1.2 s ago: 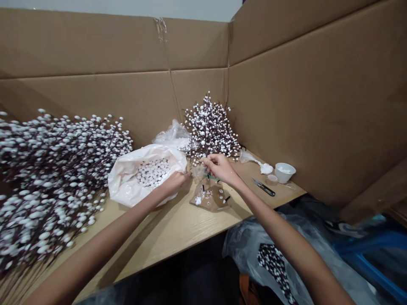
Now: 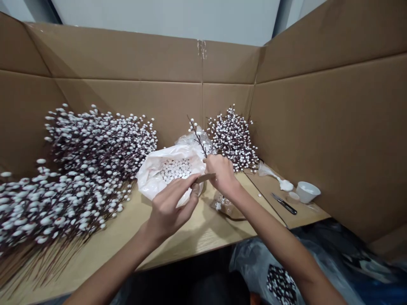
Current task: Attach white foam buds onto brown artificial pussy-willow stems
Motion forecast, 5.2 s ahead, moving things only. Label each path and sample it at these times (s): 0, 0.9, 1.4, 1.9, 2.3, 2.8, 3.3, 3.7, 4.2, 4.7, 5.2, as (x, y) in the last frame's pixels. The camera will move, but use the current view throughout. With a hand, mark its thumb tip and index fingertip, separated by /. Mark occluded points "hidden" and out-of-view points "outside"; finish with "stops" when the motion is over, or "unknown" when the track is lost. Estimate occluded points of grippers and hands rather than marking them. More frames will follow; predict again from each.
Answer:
brown branched stem with a few white buds: (200, 143) (208, 144) (240, 149) (245, 151) (241, 138) (196, 147) (168, 163) (172, 165) (174, 164) stops
small brown cardboard piece: (204, 178) (202, 178) (231, 169) (246, 178) (244, 179) stops
white foam bud on a short dark twig: (245, 210) (245, 210) (245, 210) (245, 210) (245, 210) (245, 210) (245, 210) (245, 210) (246, 210) (252, 202) (257, 194)
left hand: (195, 190)/(203, 178) (193, 187)/(191, 174) (231, 168)/(234, 170) (255, 161)/(252, 159) (242, 183)/(244, 186) (199, 188)/(201, 193) (179, 197)/(182, 200) (178, 204)/(179, 206) (179, 205)/(181, 204) stops
right hand: (210, 163)/(208, 168) (219, 165)/(216, 169) (256, 156)/(254, 166) (262, 163)/(260, 172) (245, 159)/(244, 170) (192, 174)/(192, 182) (179, 189)/(176, 189) (244, 190)/(242, 189) (246, 209)/(244, 209) (251, 203)/(253, 205) (257, 194)/(261, 196)

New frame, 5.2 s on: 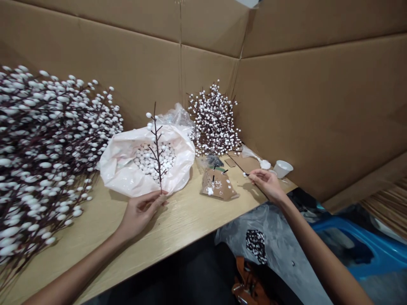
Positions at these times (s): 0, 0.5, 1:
white foam bud on a short dark twig: (245, 175) (246, 166) (235, 140)
right hand: (248, 175)/(249, 176) (249, 169)/(251, 168) (235, 138)/(237, 137)

